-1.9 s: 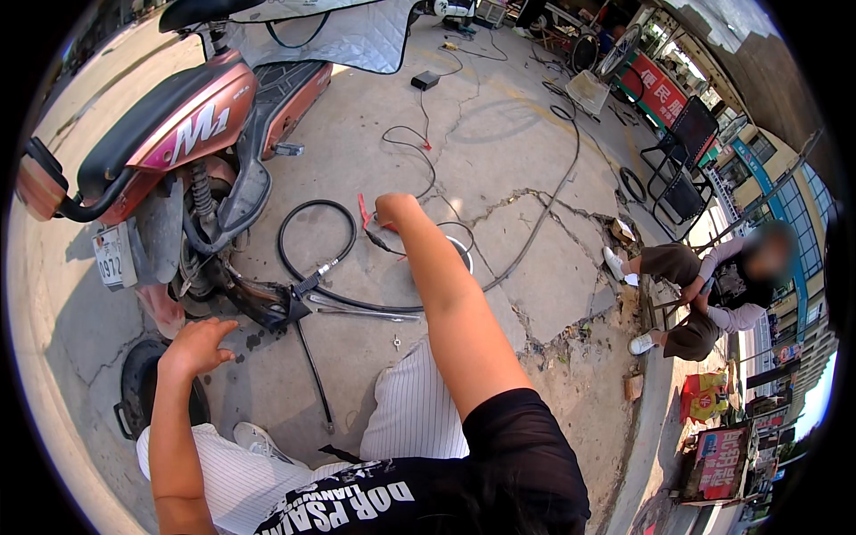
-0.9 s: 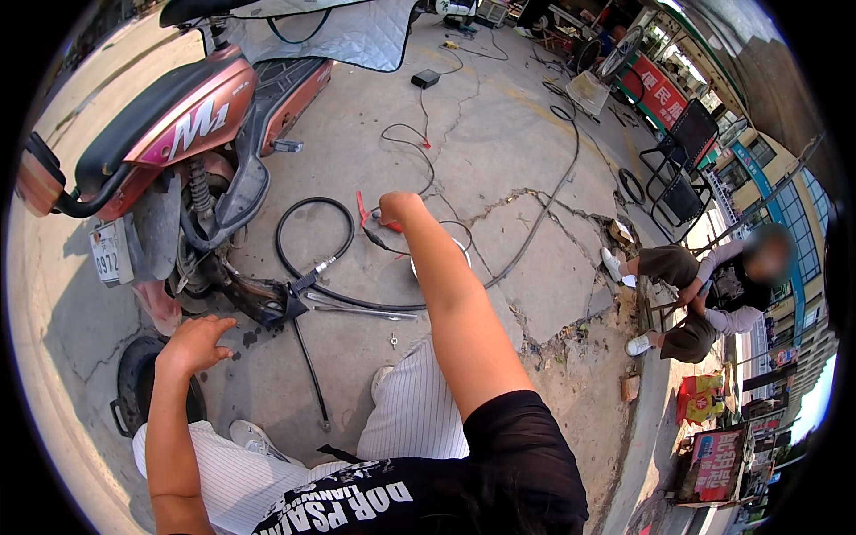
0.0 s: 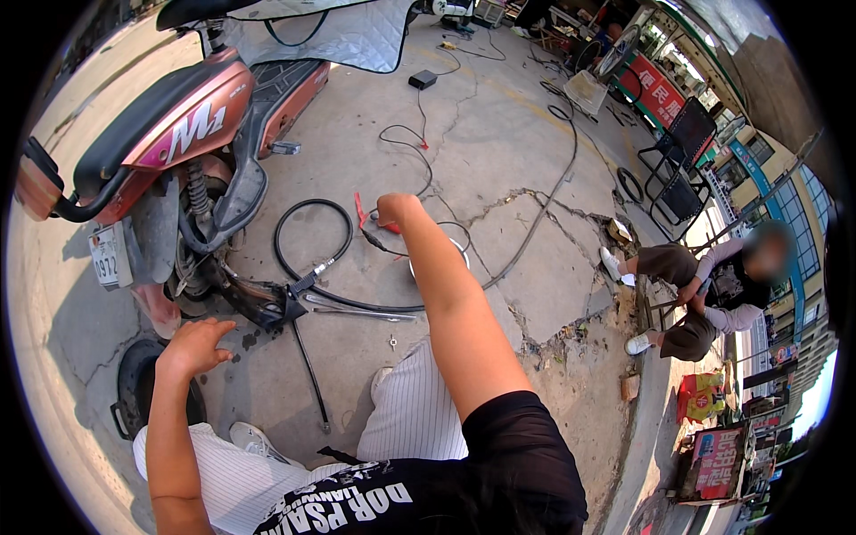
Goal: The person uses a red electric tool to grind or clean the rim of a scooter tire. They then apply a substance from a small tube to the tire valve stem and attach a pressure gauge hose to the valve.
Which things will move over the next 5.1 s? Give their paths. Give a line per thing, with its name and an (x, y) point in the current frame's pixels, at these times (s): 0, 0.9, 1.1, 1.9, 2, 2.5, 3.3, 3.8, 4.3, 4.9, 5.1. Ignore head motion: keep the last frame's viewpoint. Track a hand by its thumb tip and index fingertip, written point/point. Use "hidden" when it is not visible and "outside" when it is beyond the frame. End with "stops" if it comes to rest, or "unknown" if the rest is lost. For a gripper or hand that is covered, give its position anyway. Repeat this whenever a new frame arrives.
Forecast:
right hand: (382, 225)/(387, 221) (397, 190)/(402, 189) (441, 145)/(429, 152) (463, 161)/(437, 160) (463, 161)/(436, 160) (459, 159)/(433, 162) (456, 158)/(432, 163) (455, 158)/(431, 161) (445, 160)/(430, 159) (434, 140)/(427, 140) (469, 123)/(459, 126)

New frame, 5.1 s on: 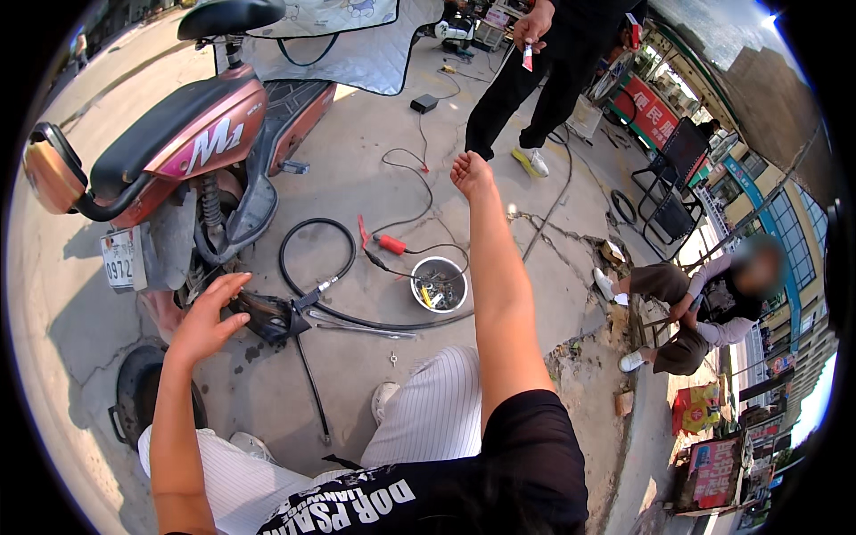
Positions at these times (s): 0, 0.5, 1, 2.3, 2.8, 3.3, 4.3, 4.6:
small red and black glue tube: (527, 56) (506, 98) (342, 110) (266, 271) (245, 267) (272, 295) (264, 301) (268, 302)
small white tube cap: hidden (525, 92) (401, 92) (243, 247) (249, 252) (288, 271) (271, 295) (272, 296)
left hand: (243, 320)/(247, 277) (254, 299)/(263, 276) (235, 270)/(244, 256) (239, 281)/(246, 252) (262, 280)/(265, 270) (276, 306)/(283, 302) (267, 307)/(264, 293) (265, 312)/(262, 299)
right hand: (472, 151)/(462, 154) (521, 97)/(513, 105) (412, 120)/(399, 122) (276, 264)/(259, 270) (271, 273)/(276, 270) (282, 275)/(284, 268) (274, 298)/(271, 291) (276, 302)/(271, 294)

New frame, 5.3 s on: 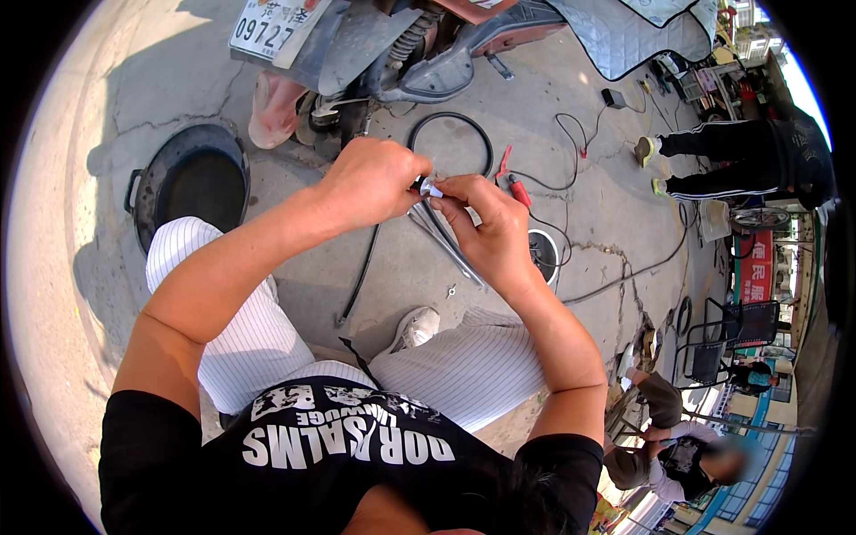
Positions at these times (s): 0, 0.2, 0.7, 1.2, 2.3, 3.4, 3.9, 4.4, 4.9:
small red and black glue tube: (420, 183) (422, 188) (421, 186) (423, 186) (424, 192) (408, 196) (367, 147) (399, 243) (429, 245)
small white tube cap: (435, 191) (433, 194) (433, 189) (433, 187) (434, 193) (457, 194) (468, 205) hidden hidden
left hand: (410, 193)/(410, 182) (409, 192)/(408, 179) (414, 188)/(409, 178) (417, 183)/(410, 177) (420, 194)/(413, 185) (435, 211)/(425, 204) (386, 121)/(396, 134) (406, 228)/(403, 222) (381, 202)/(370, 201)
right hand: (438, 201)/(440, 187) (436, 204)/(438, 188) (433, 197)/(432, 188) (431, 193)/(433, 185) (438, 190)/(435, 194) (460, 197)/(455, 186) (472, 197)/(455, 198) (416, 242)/(400, 245) (442, 243)/(434, 245)

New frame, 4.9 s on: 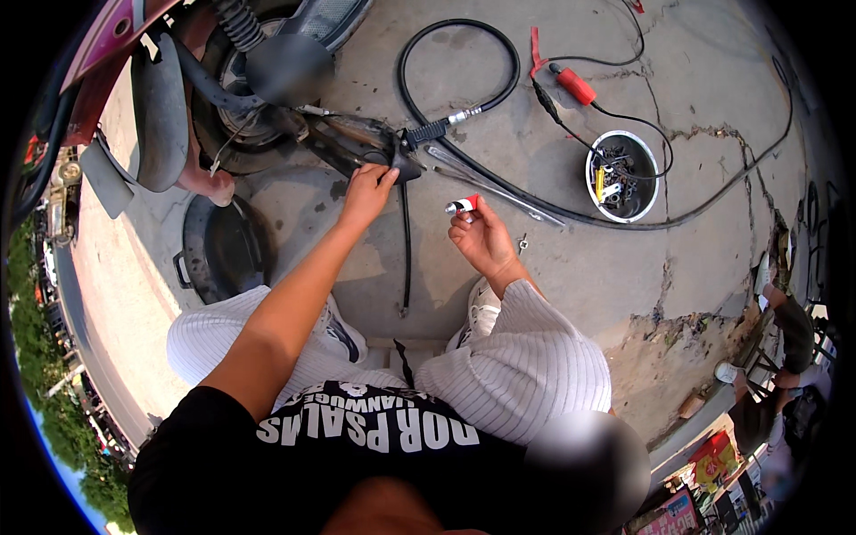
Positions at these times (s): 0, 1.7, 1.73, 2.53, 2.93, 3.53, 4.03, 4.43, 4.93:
small red and black glue tube: (464, 205) (451, 154) (451, 155) (450, 151) (456, 155) (397, 188) (405, 185) (410, 191) (417, 192)
small white tube cap: hidden hidden hidden hidden hidden hidden (444, 188) (410, 191) (408, 193)
black rubber inner tube: (374, 147) (385, 154) (385, 154) (387, 155) (386, 155) (389, 144) (396, 145) stops
left hand: (394, 171)/(386, 173) (400, 148)/(418, 155) (400, 148)/(418, 156) (401, 151)/(421, 160) (401, 151)/(417, 154) (426, 182)/(416, 138) (423, 187)/(413, 144) (423, 190)/(417, 152) (418, 192)/(418, 156)
right hand: (482, 195)/(470, 203) (465, 146)/(462, 153) (465, 147)/(462, 153) (460, 144)/(461, 147) (466, 148)/(466, 155) (422, 198)/(414, 211) (439, 192)/(437, 176) (415, 196)/(412, 186) (408, 201)/(422, 194)

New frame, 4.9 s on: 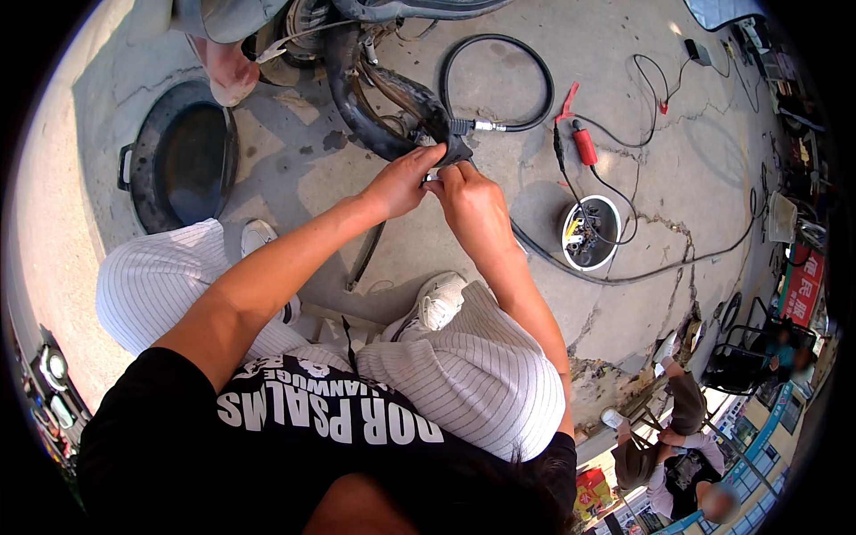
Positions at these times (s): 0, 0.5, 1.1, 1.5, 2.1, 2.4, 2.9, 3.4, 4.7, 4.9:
small red and black glue tube: (428, 178) (428, 181) (412, 170) (401, 163) (408, 147) (437, 138) (425, 136) (403, 150) (385, 169) (382, 165)
small white tube cap: (435, 178) (435, 181) (411, 150) (398, 133) (389, 112) (412, 102) (400, 104) (400, 108) (388, 130) (383, 126)
black rubber inner tube: (435, 131) (436, 132) (439, 135) (440, 135) (443, 121) (464, 109) (458, 110) (456, 134) (433, 150) (430, 148)
left hand: (427, 178)/(446, 146) (427, 183)/(448, 147) (429, 185)/(446, 153) (422, 170)/(436, 129) (426, 139)/(437, 105) (454, 123)/(458, 97) (443, 117)/(449, 94) (423, 131)/(453, 116) (403, 166)/(428, 137) (398, 166)/(424, 136)
right hand: (432, 185)/(448, 184) (422, 191)/(442, 184) (432, 183)/(445, 187) (514, 168)/(462, 163) (429, 226)/(416, 207) (365, 277)/(355, 217) (375, 241)/(384, 182) (396, 283)/(394, 264) (460, 197)/(451, 166) (459, 193)/(447, 162)

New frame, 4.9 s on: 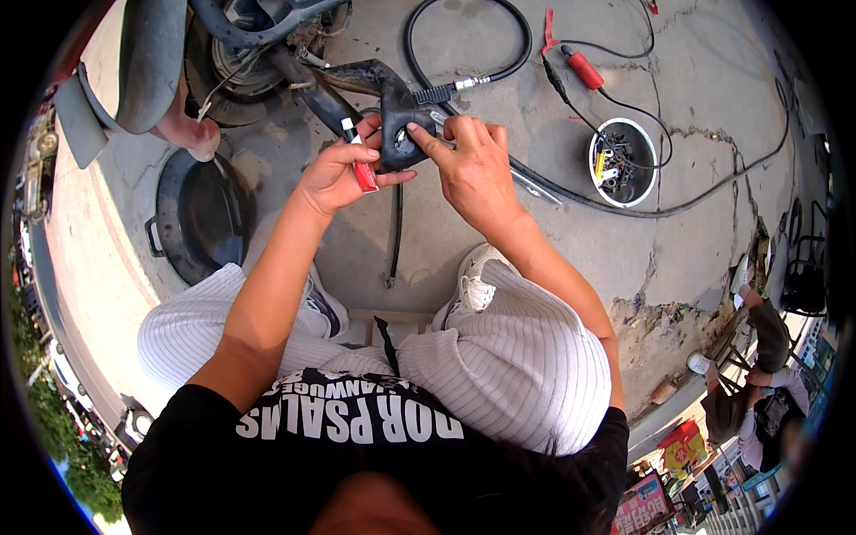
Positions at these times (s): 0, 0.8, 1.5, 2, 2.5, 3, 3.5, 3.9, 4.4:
right hand: (445, 162)/(417, 134) (441, 163)/(415, 132) (444, 180)/(411, 145) (440, 173)/(411, 146) (442, 157)/(413, 130) (432, 164)/(409, 136) (427, 173)/(407, 143) (440, 166)/(423, 132) (434, 163)/(421, 131)

